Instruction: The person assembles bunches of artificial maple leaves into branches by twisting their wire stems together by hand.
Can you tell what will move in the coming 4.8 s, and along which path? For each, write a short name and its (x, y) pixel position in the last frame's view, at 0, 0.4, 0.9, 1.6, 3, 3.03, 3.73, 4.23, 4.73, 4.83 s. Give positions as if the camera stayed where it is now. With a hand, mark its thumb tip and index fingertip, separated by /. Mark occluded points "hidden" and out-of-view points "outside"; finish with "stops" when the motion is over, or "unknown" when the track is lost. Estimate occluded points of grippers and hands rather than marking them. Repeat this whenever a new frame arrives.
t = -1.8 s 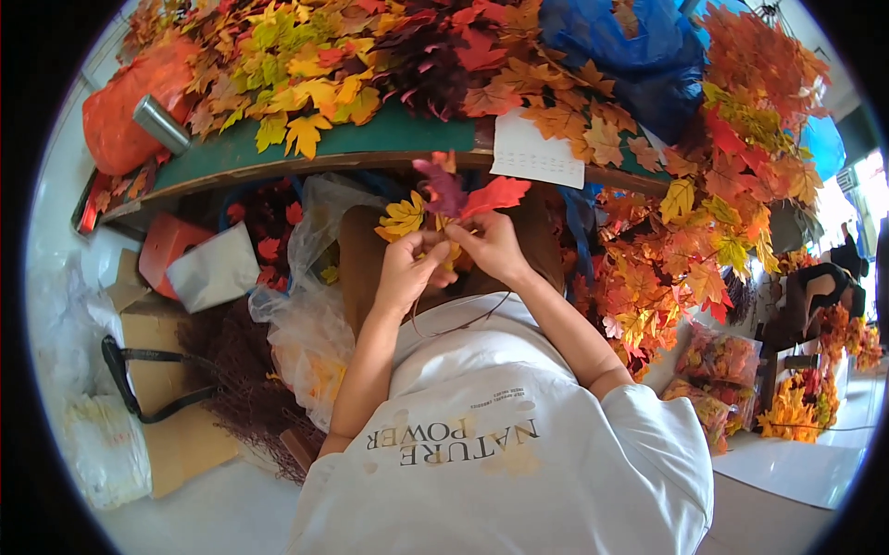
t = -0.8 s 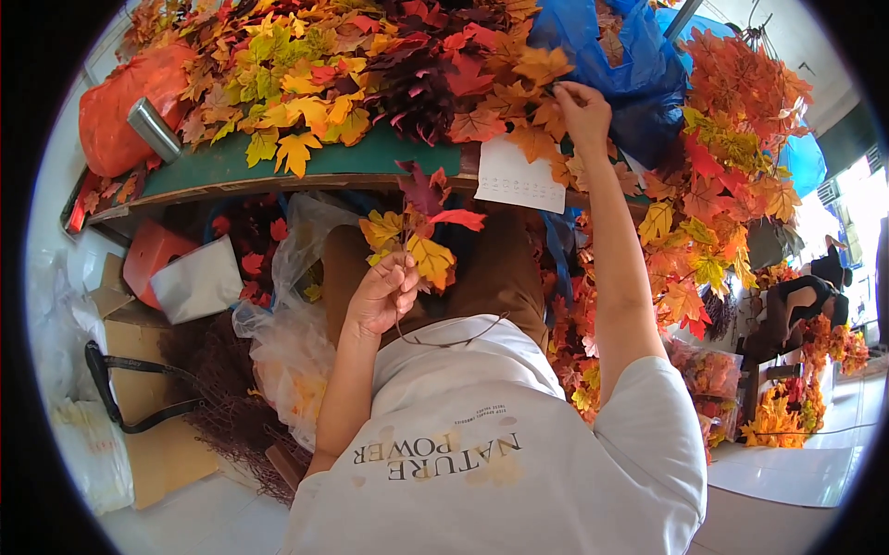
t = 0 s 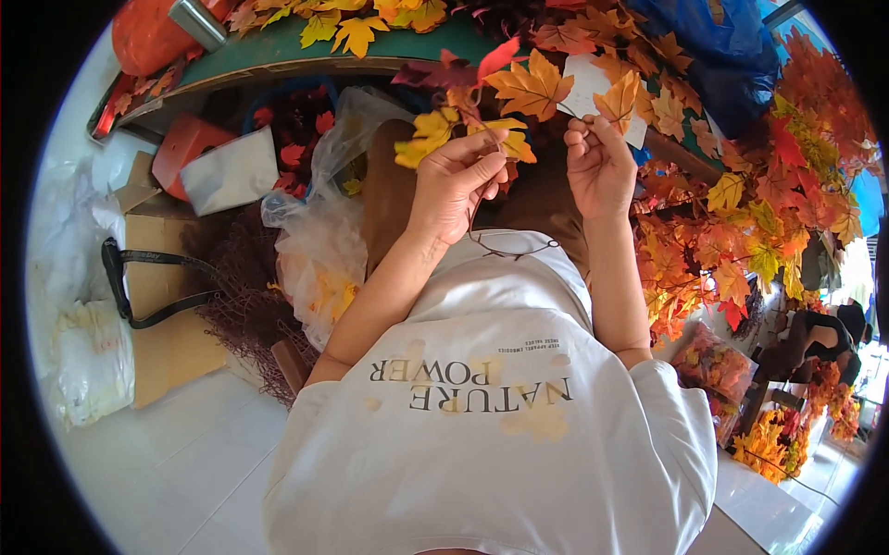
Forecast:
multicolored maple leaf branch with brown stem: (458, 118) (456, 116) (486, 137) (490, 140) (492, 157) (496, 157) (466, 129) (452, 127) stops
orange two-leaf maple sprig: (569, 94) (534, 120) (547, 148) (535, 150) (524, 185) (522, 186) (572, 111) (484, 191) (504, 130) (505, 152)
left hand: (499, 157)/(503, 136) (502, 161)/(502, 140) (492, 162)/(499, 150) (500, 168)/(502, 157) (468, 150)/(473, 154) (462, 150)/(471, 156) (456, 149)/(465, 135) (466, 142)/(443, 105) (482, 150)/(458, 124) (475, 147)/(452, 122)
right hand: (602, 120)/(590, 118) (561, 136)/(555, 131) (533, 156)/(531, 139) (532, 158)/(524, 150) (521, 168)/(516, 164) (516, 172)/(510, 167) (615, 92)/(616, 106) (491, 165)/(492, 150) (520, 129)/(529, 121) (494, 153)/(496, 145)

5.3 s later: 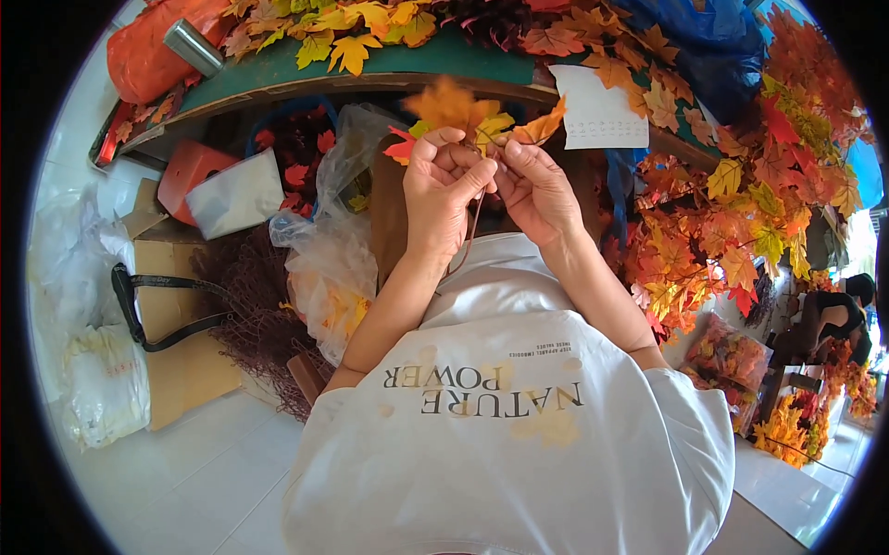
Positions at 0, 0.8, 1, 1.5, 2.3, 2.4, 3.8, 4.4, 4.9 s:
multicolored maple leaf branch with brown stem: (465, 142) (467, 148) (467, 149) (469, 150) (472, 145) (473, 144) (473, 136) (483, 130) (453, 126)
orange two-leaf maple sprig: (493, 118) (493, 121) (492, 122) (494, 128) (507, 140) (508, 141) (514, 143) (505, 154) (486, 121)
left hand: (491, 163)/(464, 136) (495, 166)/(469, 133) (495, 167)/(470, 134) (495, 168)/(470, 138) (493, 167)/(478, 152) (494, 167)/(479, 153) (493, 168)/(487, 160) (489, 170)/(485, 165) (467, 156)/(461, 148)
right hand: (519, 143)/(512, 140) (515, 152)/(507, 153) (513, 152)/(507, 154) (513, 157)/(507, 156) (509, 170)/(510, 163) (509, 171)/(511, 163) (512, 165)/(523, 160) (501, 167)/(512, 169) (475, 124)/(478, 112)

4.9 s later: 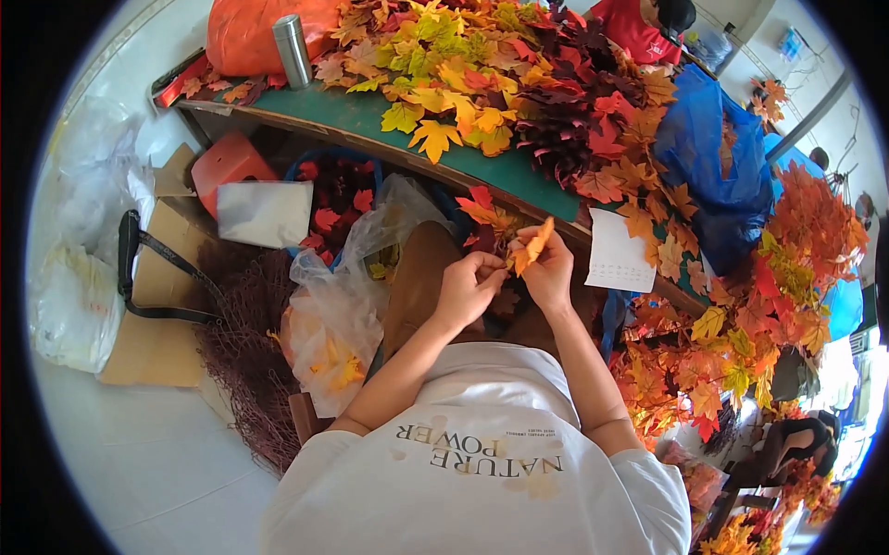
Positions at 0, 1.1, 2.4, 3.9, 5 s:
multicolored maple leaf branch with brown stem: (497, 239) (468, 232) (471, 231) (476, 244) (484, 246)
orange two-leaf maple sprig: (525, 243) (468, 222) (471, 219) hidden hidden
yellow-green and peach maple sprig: hidden hidden (503, 99) (506, 220) (507, 227)
left hand: (501, 268)/(498, 259) (473, 259)/(473, 261) (469, 255)/(470, 256) (501, 270)/(497, 250) (499, 272)/(502, 255)
right hand: (517, 243)/(522, 234) (581, 161)/(583, 151) (520, 125)/(514, 120) (518, 257)/(512, 251) (510, 269)/(506, 259)

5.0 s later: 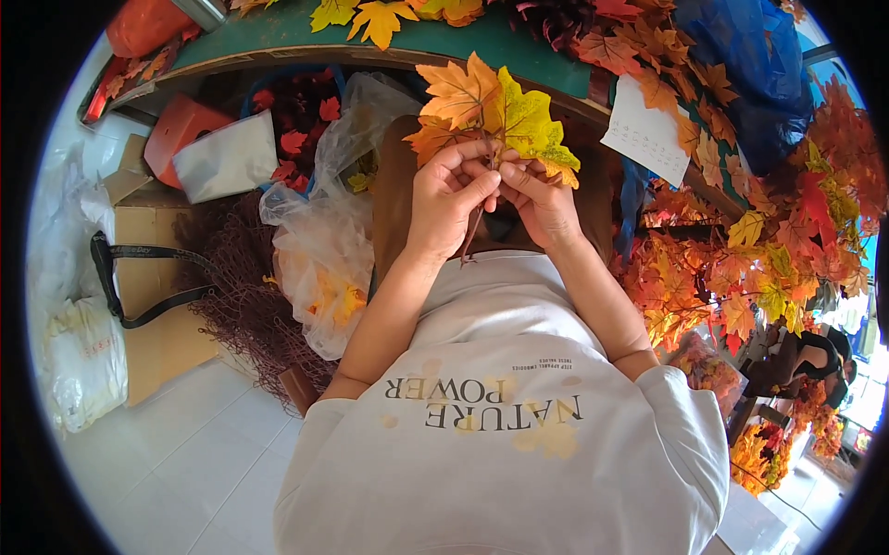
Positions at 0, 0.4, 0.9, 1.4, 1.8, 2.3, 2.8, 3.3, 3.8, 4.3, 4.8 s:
multicolored maple leaf branch with brown stem: (472, 139) (430, 125) (498, 137) (478, 137) (486, 145) (486, 139) (488, 140) (496, 149) stops
yellow-green and peach maple sprig: (500, 111) (423, 97) (514, 110) (486, 108) (497, 114) (496, 109) (500, 111) (511, 124) stops
bunch of burgundy and red maple leaves: (567, 17) (567, 17) (567, 17) (567, 17) (567, 17) (567, 17) (567, 17) (567, 17) outside outside outside
single coral-red maple leaf: hidden hidden hidden hidden hidden hidden (609, 47) (600, 39) (591, 32) (582, 25) (527, 21)
left hand: (497, 172)/(499, 147) (442, 138)/(437, 127) (506, 169)/(510, 161) (446, 144)/(452, 139) (473, 160)/(475, 158) (468, 156)/(470, 149) (454, 160)/(455, 153) (470, 175)/(471, 168) stops
right hand: (511, 165)/(504, 153) (481, 208)/(470, 188) (521, 183)/(528, 145) (527, 152)/(533, 127) (497, 30)/(491, 20) (417, 27)/(413, 21) (638, 44)/(637, 34) (600, 27)/(609, 26) (548, 16)/outside outside (625, 46)/(615, 33)

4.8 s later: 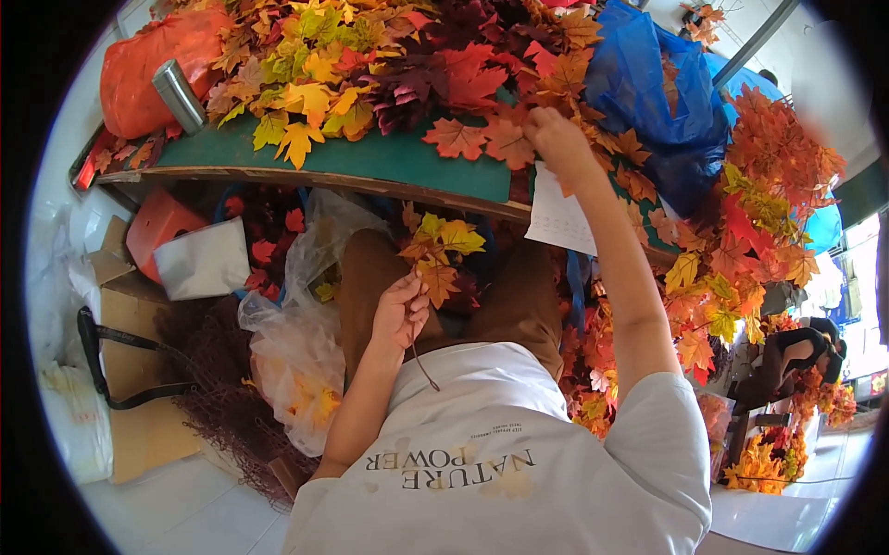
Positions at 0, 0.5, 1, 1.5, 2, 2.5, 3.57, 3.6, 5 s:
multicolored maple leaf branch with brown stem: (436, 259) (429, 243) (425, 241) (427, 242) (430, 242) (414, 242) (426, 244) stops
yellow-green and peach maple sprig: (447, 236) (436, 219) (434, 218) (436, 222) (437, 219) (421, 216) hidden hidden hidden
coral-red maple sprig: (514, 139) (533, 164) (435, 248) (435, 251) (438, 252) (391, 248) (405, 229) (405, 228) (396, 240)
peach-orange maple sprig: (653, 225) (653, 225) (653, 225) (653, 225) (653, 225) (653, 225) (652, 219) (650, 217) (468, 258)
left hand: (418, 280)/(418, 272) (426, 270)/(421, 259) (438, 276)/(428, 259) (438, 278)/(429, 260) (436, 277)/(430, 262) (403, 267)/(397, 261) (416, 266)/(424, 257) (418, 267)/(426, 256) (450, 284)/(444, 259)
right hand: (543, 140)/(533, 129) (533, 181)/(538, 168) (454, 255)/(443, 254) (455, 256)/(445, 255) (447, 266)/(449, 259) (421, 305)/(414, 300) (657, 226)/(658, 217) (656, 225)/(655, 217) (468, 263)/(462, 264)

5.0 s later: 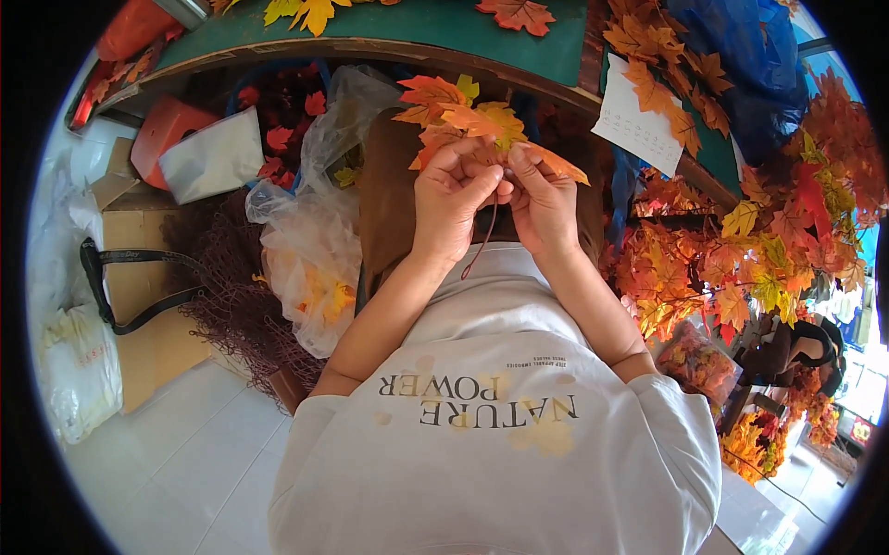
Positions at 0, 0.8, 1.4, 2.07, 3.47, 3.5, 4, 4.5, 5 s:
multicolored maple leaf branch with brown stem: (469, 128) (470, 128) (466, 128) (466, 127) (469, 133) (469, 131) (455, 127) (439, 122) (465, 136)
coral-red maple sprig: (433, 114) (434, 117) (424, 125) (430, 119) (419, 137) (419, 135) (409, 134) hidden hidden
peach-orange maple sprig: (521, 144) (525, 144) (530, 148) (526, 151) (523, 161) (523, 159) (513, 161) (460, 122) (426, 133)
left hand: (497, 170)/(491, 140) (498, 172)/(493, 142) (490, 164)/(489, 148) (492, 165)/(491, 152) (490, 170)/(484, 161) (489, 169)/(482, 162) (479, 165)/(476, 160) (458, 148)/(448, 136) (450, 151)/(458, 153)
right hand: (522, 150)/(514, 150) (517, 156)/(515, 153) (515, 155)/(510, 154) (511, 159)/(503, 162) (505, 168)/(496, 185) (504, 167)/(495, 184) (497, 172)/(490, 183) (478, 184)/(482, 165) (562, 16)/outside

